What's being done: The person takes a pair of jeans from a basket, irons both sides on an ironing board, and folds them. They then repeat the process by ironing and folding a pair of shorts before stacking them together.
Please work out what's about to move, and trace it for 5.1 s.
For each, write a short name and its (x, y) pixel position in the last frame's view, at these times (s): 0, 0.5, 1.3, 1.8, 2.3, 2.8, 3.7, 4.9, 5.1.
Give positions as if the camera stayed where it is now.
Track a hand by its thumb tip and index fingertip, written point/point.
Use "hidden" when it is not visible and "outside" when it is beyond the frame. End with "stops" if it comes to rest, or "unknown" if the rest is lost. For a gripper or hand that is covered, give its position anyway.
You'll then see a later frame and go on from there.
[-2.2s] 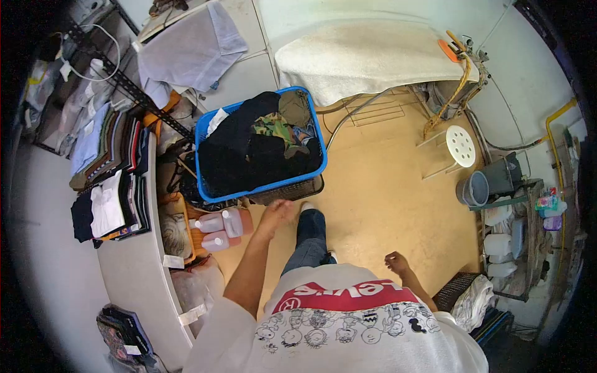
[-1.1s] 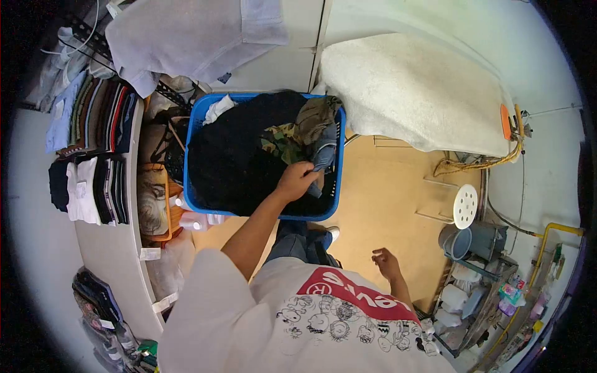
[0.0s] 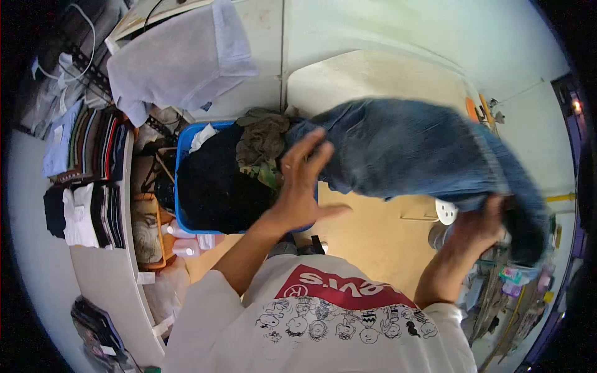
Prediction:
blue denim jeans: (415, 154) (485, 174) (439, 111) (466, 91) (507, 147) (531, 183) (540, 177) (553, 70) (544, 108)
left hand: (346, 203)/(328, 141) (404, 186)/(407, 157) (371, 176)/(361, 171) (426, 73)/(419, 70) (496, 136)/(492, 137) (536, 163)/(533, 158) (517, 101)/(520, 91) unknown
right hand: (497, 191)/(495, 164) (572, 137)/(561, 103) (433, 124)/(435, 116) (450, 86)/(442, 82) (514, 162)/(509, 151) (541, 190)/(548, 178) (544, 186)/(547, 171) unknown

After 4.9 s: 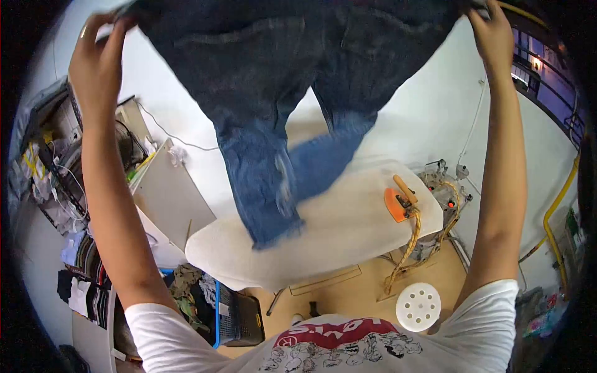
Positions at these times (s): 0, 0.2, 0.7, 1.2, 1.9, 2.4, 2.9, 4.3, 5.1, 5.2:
blue denim jeans: (303, 79) (303, 175) (295, 223) (297, 223) (302, 227) (301, 227) (298, 231) stops
orange steam iron: (398, 202) (398, 202) (398, 202) (398, 202) (398, 202) (398, 202) (398, 202) (332, 220) (291, 223) (268, 222)
left hand: (118, 23)/(116, 18) (195, 215)/(193, 201) (285, 245)/(283, 242) (283, 227)/(286, 224) (288, 225)/(294, 216) (314, 243)/(313, 234) (342, 232)/(338, 216) (247, 245)/(244, 252) (306, 276)/(300, 259) (306, 277)/(301, 260)
right hand: (469, 4)/outside (420, 172)/(416, 159) (310, 237)/(308, 235) (293, 224)/(292, 218) (305, 242)/(305, 243) (327, 228)/(333, 213) (354, 213)/(354, 200) (333, 212)/(339, 211) (297, 218)/(301, 213) (269, 216)/(276, 212)

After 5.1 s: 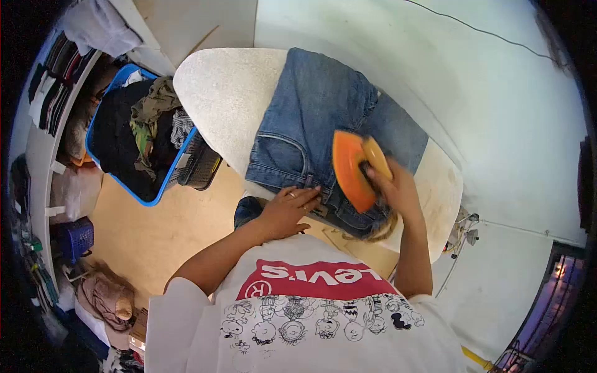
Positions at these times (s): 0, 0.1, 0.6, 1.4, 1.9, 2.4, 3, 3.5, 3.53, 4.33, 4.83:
blue denim jeans: (326, 131) (326, 131) (326, 131) (326, 131) (326, 131) (326, 131) (326, 131) (329, 145) (328, 144) hidden hidden
orange steam iron: (358, 170) (332, 137) (300, 162) (272, 174) (254, 184) (347, 169) (404, 196) (439, 218) stops
left hand: (306, 221)/(318, 197) (306, 222)/(319, 198) (239, 177)/(238, 173) (172, 171)/(172, 172) (175, 181)/(175, 181) (230, 153)/(229, 153) (251, 152)/(246, 145) (263, 172)/(254, 146) (263, 171)/(255, 145) unknown
right hand: (370, 169)/(375, 158) (340, 128)/(349, 123) (305, 158)/(310, 146) (274, 176)/(284, 151) (250, 210)/(254, 184) (356, 168)/(366, 158) (421, 190)/(421, 192) (410, 225)/(420, 211) (401, 230)/(409, 215) unknown

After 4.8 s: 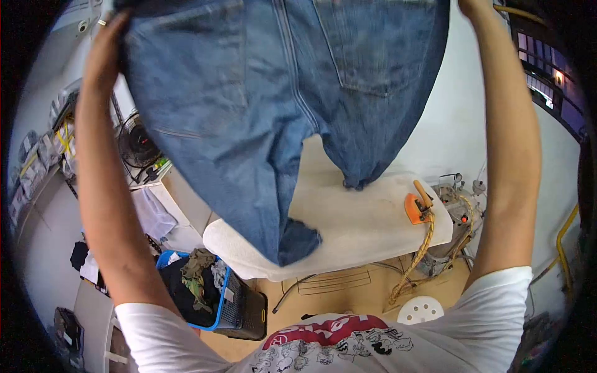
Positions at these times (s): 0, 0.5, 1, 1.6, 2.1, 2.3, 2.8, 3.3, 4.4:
blue denim jeans: (294, 107) (317, 211) (323, 241) stops
orange steam iron: (416, 206) (416, 206) (416, 206) (411, 206) (335, 209) (334, 210) (360, 208) (292, 231) (305, 211)

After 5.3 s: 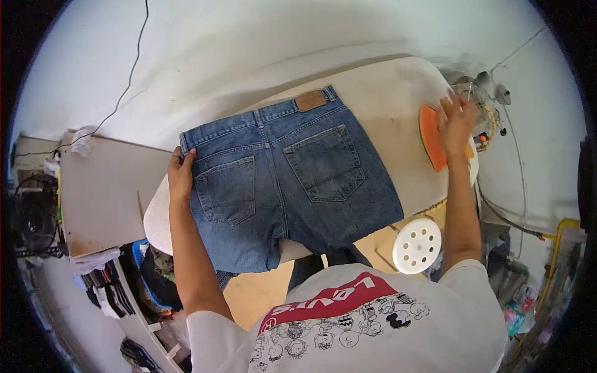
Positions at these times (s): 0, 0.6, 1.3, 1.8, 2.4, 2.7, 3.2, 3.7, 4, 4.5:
blue denim jeans: (285, 182) (271, 237) (312, 360) (418, 225) (491, 233) (408, 353) (241, 195) (236, 215) (217, 221) (208, 213)
left hand: (193, 148)/(191, 148) (143, 325)/(126, 307) unknown
right hand: (433, 105)/(446, 92) (455, 182)/(453, 149) outside (371, 283)/(377, 264) (563, 244)/(561, 219) unknown

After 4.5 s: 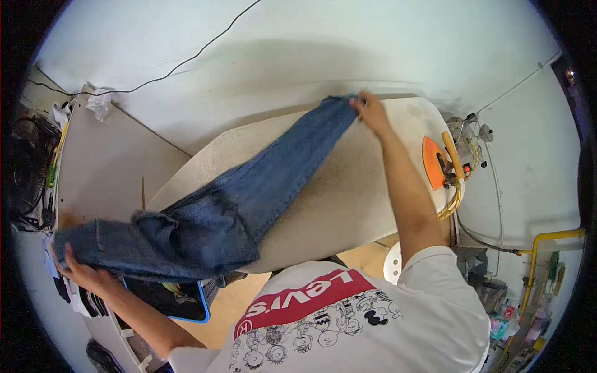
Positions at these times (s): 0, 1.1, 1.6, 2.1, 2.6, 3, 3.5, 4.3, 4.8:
blue denim jeans: (229, 210) (309, 176) (339, 180) (363, 166) (324, 184) stops
orange steam iron: (439, 161) (439, 161) (439, 161) (439, 161) (439, 161) (435, 161) (427, 174) (410, 164) (343, 193)
left hand: (65, 243)/(59, 240) (191, 181)/(171, 176) (403, 159)/(398, 155) (422, 112)/(422, 104) (410, 146)/(411, 138) (339, 186)/(332, 162) (342, 146)/(334, 133) (416, 122)/(416, 117) (326, 129)/(316, 136)
right hand: (351, 98)/(356, 99) (431, 172)/(426, 172) (432, 187)/(428, 187) (442, 181)/(441, 182) (432, 190)/(436, 185) (452, 161)/(456, 147) (439, 172)/(441, 161) (422, 147)/(426, 152) (355, 190)/(355, 184)

